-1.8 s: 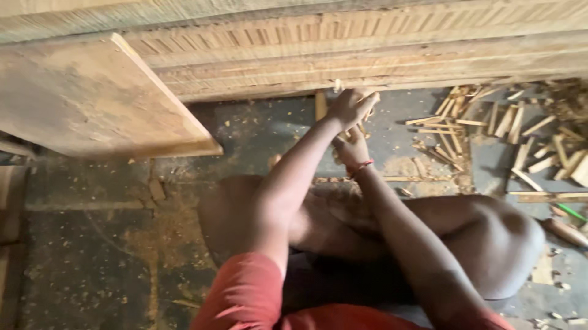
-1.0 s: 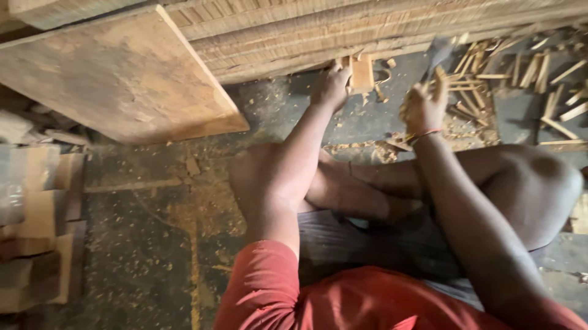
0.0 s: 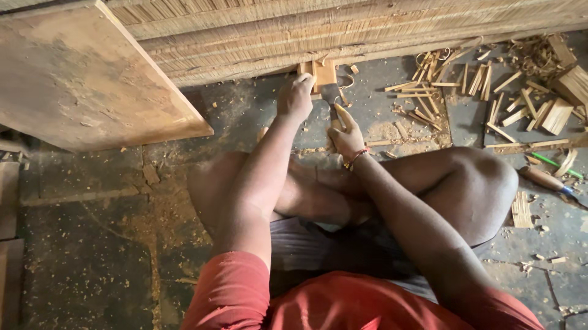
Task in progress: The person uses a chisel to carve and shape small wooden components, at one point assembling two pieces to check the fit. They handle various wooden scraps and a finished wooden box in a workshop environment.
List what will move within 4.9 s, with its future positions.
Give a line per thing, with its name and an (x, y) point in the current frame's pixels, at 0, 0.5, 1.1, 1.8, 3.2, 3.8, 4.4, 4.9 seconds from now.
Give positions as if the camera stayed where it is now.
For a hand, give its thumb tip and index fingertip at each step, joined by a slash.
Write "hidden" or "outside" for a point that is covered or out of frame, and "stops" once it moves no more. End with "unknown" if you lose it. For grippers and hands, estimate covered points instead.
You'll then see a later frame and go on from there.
wide-bladed chisel with pale wooden handle: (333, 110) (316, 117) (325, 114) (316, 117) (317, 100) (316, 102) (356, 81) (335, 109)
thin pale wooden strip: (313, 73) (300, 77) (300, 77) (300, 77) (300, 77) (300, 77) (300, 77) (314, 87)
left hand: (305, 84)/(313, 77) (344, 113)/(336, 118) (345, 103)/(342, 105) (342, 106)/(336, 110) (343, 88)/(341, 92) (339, 80)/(335, 85) (309, 79)/(305, 77) (313, 96)/(316, 96)
right hand: (328, 131)/(335, 105) (314, 139)/(315, 136) (314, 130)/(318, 138) (313, 132)/(315, 134) (313, 120)/(315, 125) (309, 118)/(312, 115) (349, 98)/(353, 77) (330, 123)/(338, 103)

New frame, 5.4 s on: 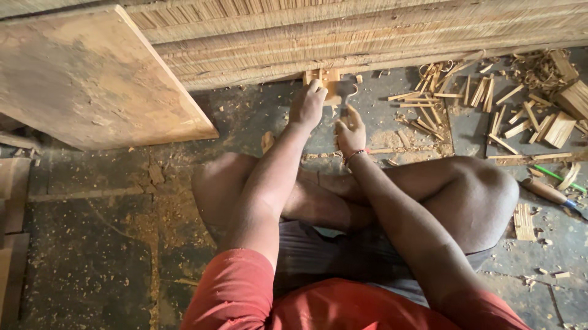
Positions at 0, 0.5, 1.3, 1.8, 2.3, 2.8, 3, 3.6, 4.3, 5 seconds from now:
wide-bladed chisel with pale wooden handle: (344, 108) (346, 108) (335, 111) (327, 116) (328, 103) (331, 96) (328, 99) (365, 84) (369, 101) (354, 105)
thin pale wooden strip: (321, 81) (314, 79) (317, 69) (321, 71) (321, 71) (320, 73) (320, 73) (320, 75) (318, 88) (327, 68)
left hand: (322, 93)/(321, 94) (313, 88)/(312, 91) (334, 87)/(334, 87) (356, 104)/(348, 112) (357, 90)/(349, 100) (363, 77)/(356, 89) (348, 61)/(345, 86) (318, 82)/(323, 79) (324, 94)/(327, 92) (339, 86)/(336, 74)
right hand: (338, 121)/(347, 104) (338, 117)/(349, 101) (330, 130)/(336, 107) (321, 134)/(323, 136) (324, 128)/(327, 134) (323, 115)/(327, 110) (323, 114)/(326, 100) (357, 98)/(360, 81) (356, 114)/(367, 96) (348, 125)/(355, 100)

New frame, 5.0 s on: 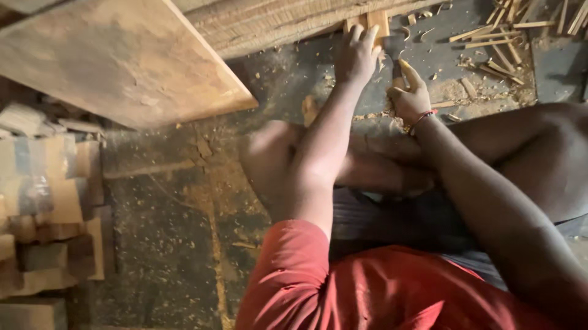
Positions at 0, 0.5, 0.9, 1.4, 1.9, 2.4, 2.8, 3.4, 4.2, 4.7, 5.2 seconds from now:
wide-bladed chisel with pale wooden handle: (396, 69) (372, 79) (375, 77) (365, 64) (378, 64) (432, 52) (434, 69) (386, 80) (403, 70) (385, 75) (374, 82)
thin pale wooden strip: (365, 27) (357, 30) (357, 30) (353, 39) (351, 46) (348, 53) (367, 44) (346, 50) (360, 38) stops
left hand: (377, 47)/(374, 33) (407, 69)/(399, 75) (410, 63)/(398, 72) (399, 42)/(391, 52) (404, 12)/(401, 19) (358, 66)/(343, 57) (367, 58)/(363, 50) (341, 55)/(344, 53) (375, 55)/(365, 48) (363, 43)/(360, 32) (409, 55)/(403, 63)
right hand: (388, 92)/(396, 63) (367, 103)/(368, 104) (368, 102)/(372, 107) (360, 88)/(363, 83) (369, 76)/(371, 57) (421, 66)/(422, 57) (426, 82)/(433, 65) (378, 95)/(381, 81) (392, 89)/(403, 67) (378, 97)/(388, 70) (368, 105)/(369, 101)

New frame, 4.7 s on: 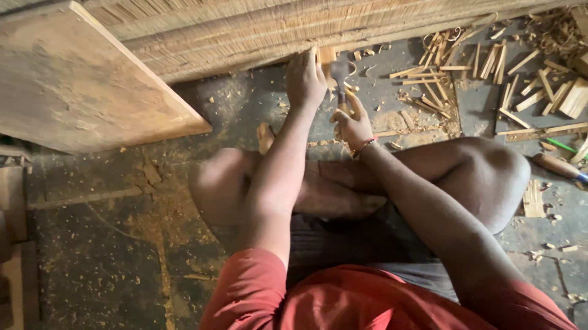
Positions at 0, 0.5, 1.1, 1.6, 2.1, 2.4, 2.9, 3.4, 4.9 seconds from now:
wide-bladed chisel with pale wooden handle: (341, 93) (331, 100) (329, 81) (339, 76) (358, 103) (346, 103) (348, 97) (335, 96) (326, 88)
thin pale wooden strip: (317, 59) (318, 62) hidden hidden (304, 74) (314, 75) (308, 71) (309, 65) (310, 59)
left hand: (319, 63)/(317, 53) (360, 76)/(356, 83) (356, 50)/(353, 61) (329, 27)/(334, 39) (311, 82)/(316, 77) (313, 86)/(316, 83) (309, 82)/(311, 80) (304, 82)/(309, 74) (349, 66)/(345, 78)
right hand: (335, 113)/(344, 89) (327, 121)/(328, 117) (320, 102)/(321, 92) (335, 90)/(344, 66) (354, 116)/(358, 97) (342, 123)/(347, 99) (344, 109)/(346, 93) (334, 111)/(336, 90) (320, 109)/(323, 104)

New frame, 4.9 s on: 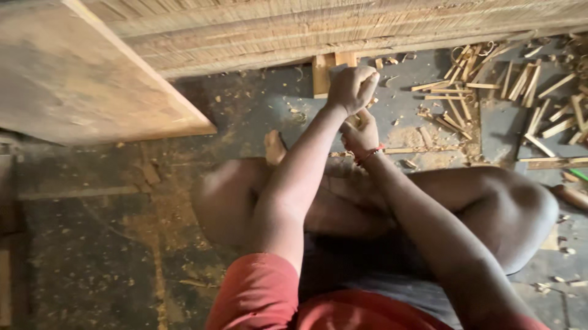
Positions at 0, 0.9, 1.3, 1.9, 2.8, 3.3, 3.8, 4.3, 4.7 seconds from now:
wide-bladed chisel with pale wooden handle: (347, 96) (427, 88) (412, 117) (350, 123) (353, 121) (354, 123) (351, 116) (356, 109) (352, 98)
thin pale wooden strip: (333, 62) (340, 82) (332, 80) (339, 97) (365, 145) (366, 145) (357, 122) (381, 110) (442, 106)
left hand: (376, 74)/(369, 86) (349, 70)/(341, 68) (325, 84)/(324, 82) (345, 112)/(343, 107) (369, 146)/(371, 138) (366, 136)/(367, 120) (345, 101)/(355, 98) (365, 97)/(367, 98) (435, 114)/(430, 111)
right hand: (338, 118)/(342, 112) (417, 109)/(432, 79) (399, 131)/(414, 102) (349, 137)/(351, 117) (345, 141)/(355, 112) (345, 144)/(357, 113) (347, 141)/(358, 109) (351, 131)/(360, 105) (336, 138)/(335, 126)

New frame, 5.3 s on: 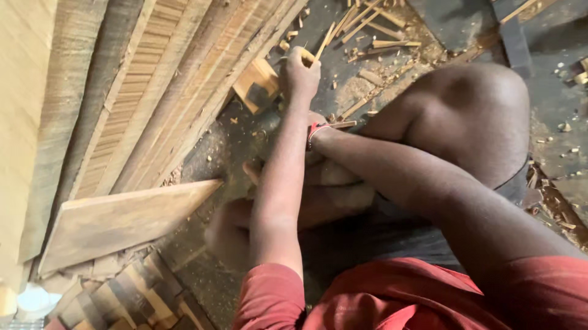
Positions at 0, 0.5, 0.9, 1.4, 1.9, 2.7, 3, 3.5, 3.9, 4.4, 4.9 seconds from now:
wide-bladed chisel with pale wooden handle: (274, 106) (277, 120) (286, 92) (283, 106) (277, 104) (272, 107) hidden hidden hidden hidden (258, 147)
thin pale wooden strip: (324, 43) (354, 32) (339, 43) (320, 57) (302, 69) stops
thin tan wooden strip: hidden (366, 34) (378, 14) (361, 37) (253, 145) (198, 150) (218, 138) (224, 138) (222, 134) (232, 140) (222, 152)
left hand: (316, 61)/(308, 62) (350, 50)/(344, 39) (358, 28)/(355, 32) (342, 54)/(343, 47) (257, 142)/(247, 139) (210, 166)/(181, 130) (211, 146)/(207, 121) (218, 142)/(210, 123) (212, 139)/(209, 121) (212, 139)/(210, 126) (213, 145)/(205, 138)
right hand: (288, 143)/(284, 135) (285, 144)/(279, 135) (290, 133)/(284, 124) (289, 129)/(282, 121) (284, 120)/(279, 109) (284, 124)/(282, 116) (282, 122)/(282, 104) (280, 121)/(282, 106) (283, 120)/(281, 104) (275, 124)/(273, 113) (263, 123)/(256, 132)

